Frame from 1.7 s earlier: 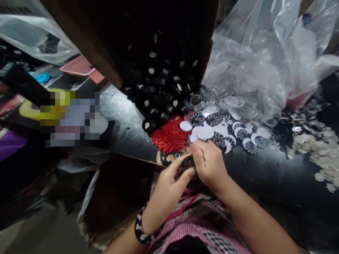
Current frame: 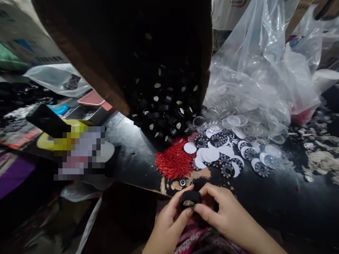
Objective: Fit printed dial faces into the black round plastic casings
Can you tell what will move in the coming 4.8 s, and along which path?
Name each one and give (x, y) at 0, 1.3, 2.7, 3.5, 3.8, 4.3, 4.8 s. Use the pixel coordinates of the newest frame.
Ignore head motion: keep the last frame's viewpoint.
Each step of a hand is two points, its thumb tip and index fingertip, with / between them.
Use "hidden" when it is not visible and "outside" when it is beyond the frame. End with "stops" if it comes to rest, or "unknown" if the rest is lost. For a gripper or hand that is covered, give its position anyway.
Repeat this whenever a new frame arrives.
black round plastic casing: (190, 200) (193, 175) (195, 182) (175, 183) (180, 181) (182, 184) (188, 178)
black printed dial face: hidden (200, 179) hidden (176, 183) (181, 181) (183, 184) (188, 178)
left hand: (191, 207)/(190, 188) (185, 175)/(188, 164) (197, 188)/(199, 173) (175, 182)/(176, 173) (178, 181)/(181, 170) (181, 184)/(180, 167) (186, 179)/(183, 165)
right hand: (196, 206)/(197, 208) (205, 172)/(202, 172) (202, 184)/(200, 188) (196, 166)/(197, 168) (196, 178)/(194, 179) (199, 179)/(200, 183) (197, 184)/(196, 189)

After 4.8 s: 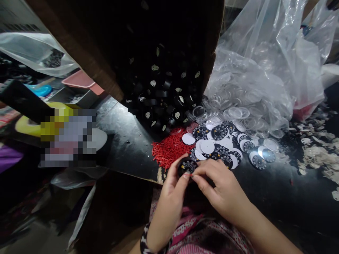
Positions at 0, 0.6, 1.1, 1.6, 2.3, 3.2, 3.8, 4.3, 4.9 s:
black round plastic casing: (187, 168) (193, 169) (196, 171) (199, 174) (206, 168) (210, 178) (192, 188) hidden hidden
black printed dial face: (188, 169) hidden hidden hidden (206, 168) (211, 181) hidden hidden hidden
small red pointer needle: (191, 174) hidden hidden hidden (206, 168) hidden hidden hidden hidden
clear round plastic cover: hidden hidden hidden hidden (243, 138) (212, 181) hidden hidden hidden
left hand: (185, 169)/(181, 155) (194, 175)/(192, 167) unknown
right hand: (197, 174)/(195, 179) (203, 175)/(203, 182) unknown

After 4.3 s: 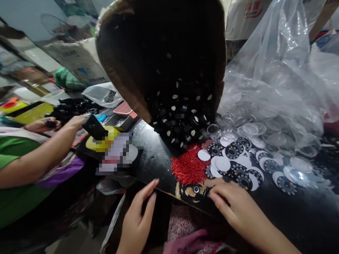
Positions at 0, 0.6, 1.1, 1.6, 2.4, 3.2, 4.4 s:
black round plastic casing: hidden (196, 174) (204, 187) (201, 176) (213, 182) (215, 192) (193, 182)
black printed dial face: hidden hidden (225, 163) (227, 167) (218, 185) (217, 195) (194, 183)
left hand: (157, 191)/(156, 179) (193, 175)/(186, 156) (202, 186)/(202, 177) (191, 173)/(203, 169) (210, 187)/(211, 175) (220, 198)/(218, 184) (193, 182)/(195, 174)
right hand: (215, 192)/(212, 200) (213, 188)/(210, 183) (226, 166)/(224, 157) (229, 175)/(221, 169) (221, 179)/(225, 183) (221, 193)/(225, 190) (210, 180)/(212, 184)

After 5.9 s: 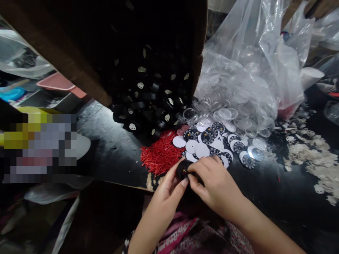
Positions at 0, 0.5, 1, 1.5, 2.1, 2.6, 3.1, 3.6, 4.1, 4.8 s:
black round plastic casing: (184, 171) (190, 173) (195, 168) (196, 173) (201, 195) hidden hidden hidden hidden hidden
black printed dial face: (185, 171) (190, 174) (195, 169) (197, 174) hidden hidden hidden hidden hidden hidden
small red pointer needle: (186, 172) (190, 174) (195, 167) (195, 173) hidden hidden hidden hidden hidden hidden
clear round plastic cover: hidden hidden (219, 144) (197, 174) hidden hidden hidden hidden hidden hidden
left hand: (184, 177)/(182, 161) (186, 175)/(186, 164) (186, 166)/(194, 163) (195, 171)/(195, 158) (207, 202)/(206, 176) (149, 231)/(154, 203) (135, 191)/(138, 171) (172, 151)/(178, 141) (159, 159)/(169, 146) (170, 164)/(160, 139)
right hand: (191, 173)/(188, 174) (215, 151)/(213, 151) (226, 148)/(218, 141) (199, 157)/(193, 161) (204, 170)/(209, 191) (200, 233)/(192, 229) (210, 236)/(192, 233) (197, 158)/(200, 134) (203, 146)/(200, 132) (144, 114)/(153, 89)

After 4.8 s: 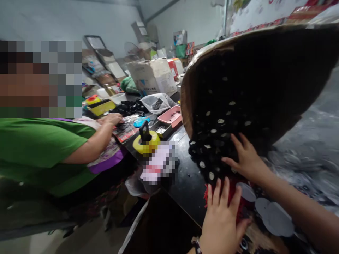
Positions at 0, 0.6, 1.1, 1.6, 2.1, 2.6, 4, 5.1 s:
black round plastic casing: hidden hidden (196, 171) outside (256, 230) (274, 242) (234, 228) (240, 231)
black printed dial face: hidden hidden hidden hidden (281, 246) (282, 252) (235, 229) (242, 232)
left hand: (255, 225)/(246, 189) (221, 203)/(224, 187) (202, 173)/(194, 161) outside/(272, 245) (246, 219)/(260, 217) (269, 243)/(266, 223) (236, 228)/(232, 210) (243, 232)/(235, 213)
right hand: (227, 156)/(237, 135) (265, 188)/(253, 178) outside (300, 243)/(288, 220) outside/(280, 251) (291, 248)/(292, 253) (263, 226)/(260, 226) (264, 227)/(266, 230)

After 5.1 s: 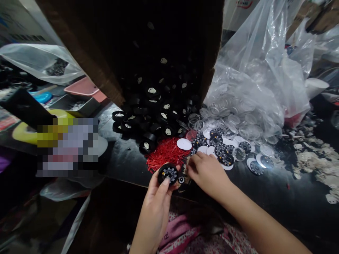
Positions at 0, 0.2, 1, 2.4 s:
black round plastic casing: (168, 175) (165, 176) (184, 172) (191, 174)
black printed dial face: (169, 175) (166, 176) (185, 173) (191, 174)
left hand: (168, 174)/(166, 165) (167, 176)/(165, 165) (185, 175)/(185, 165) (192, 180)/(189, 165)
right hand: (189, 165)/(191, 166) (186, 168)/(187, 169) (193, 176)/(191, 181) (202, 179)/(194, 178)

